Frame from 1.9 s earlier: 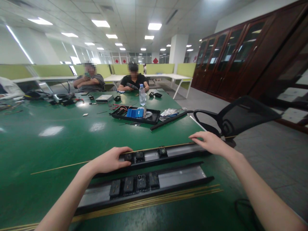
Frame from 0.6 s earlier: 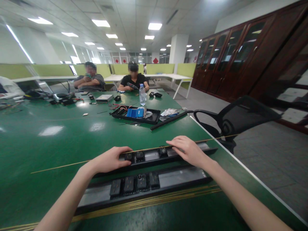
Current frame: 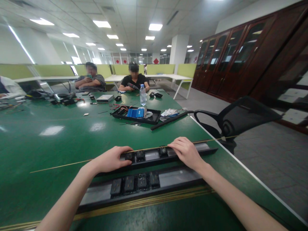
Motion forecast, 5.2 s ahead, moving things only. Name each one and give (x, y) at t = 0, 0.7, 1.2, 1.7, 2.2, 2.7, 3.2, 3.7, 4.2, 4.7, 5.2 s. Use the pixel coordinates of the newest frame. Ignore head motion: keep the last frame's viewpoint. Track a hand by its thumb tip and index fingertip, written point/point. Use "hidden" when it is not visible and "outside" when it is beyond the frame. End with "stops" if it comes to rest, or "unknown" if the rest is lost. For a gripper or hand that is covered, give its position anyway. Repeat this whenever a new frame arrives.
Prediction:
right hand: (174, 147)/(167, 147) (173, 148)/(165, 146) (172, 148)/(165, 146) (174, 147)/(169, 146) (178, 146)/(175, 146) (183, 145)/(181, 145) (190, 144)/(187, 144) (198, 143)/(196, 143) (201, 142)/(199, 142) (208, 141)/(202, 141) (205, 138)/(201, 138)

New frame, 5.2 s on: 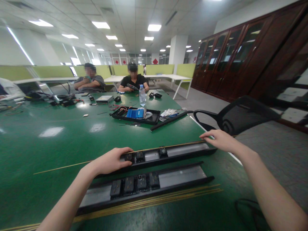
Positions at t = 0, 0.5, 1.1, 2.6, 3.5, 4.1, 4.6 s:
right hand: (205, 138)/(200, 138) (202, 138)/(199, 139) (199, 134)/(194, 132) (174, 148)/(164, 144) (173, 149)/(164, 146) (173, 148)/(165, 148) (173, 147)/(166, 146)

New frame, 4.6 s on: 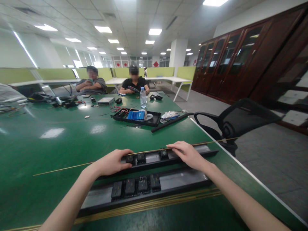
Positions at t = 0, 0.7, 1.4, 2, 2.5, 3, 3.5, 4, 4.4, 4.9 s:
right hand: (174, 149)/(167, 148) (179, 147)/(176, 148) (183, 147)/(181, 147) (187, 146)/(186, 147) (193, 145)/(192, 146) (202, 144)/(200, 144) (205, 143)/(204, 144) (185, 140)/(180, 137) (172, 149)/(166, 149) (173, 150)/(165, 150)

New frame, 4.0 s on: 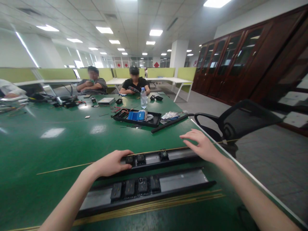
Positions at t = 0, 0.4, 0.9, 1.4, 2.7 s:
right hand: (186, 141)/(181, 139) (172, 151)/(166, 151) (173, 151)/(165, 152) (172, 151)/(166, 151) (172, 150)/(169, 152)

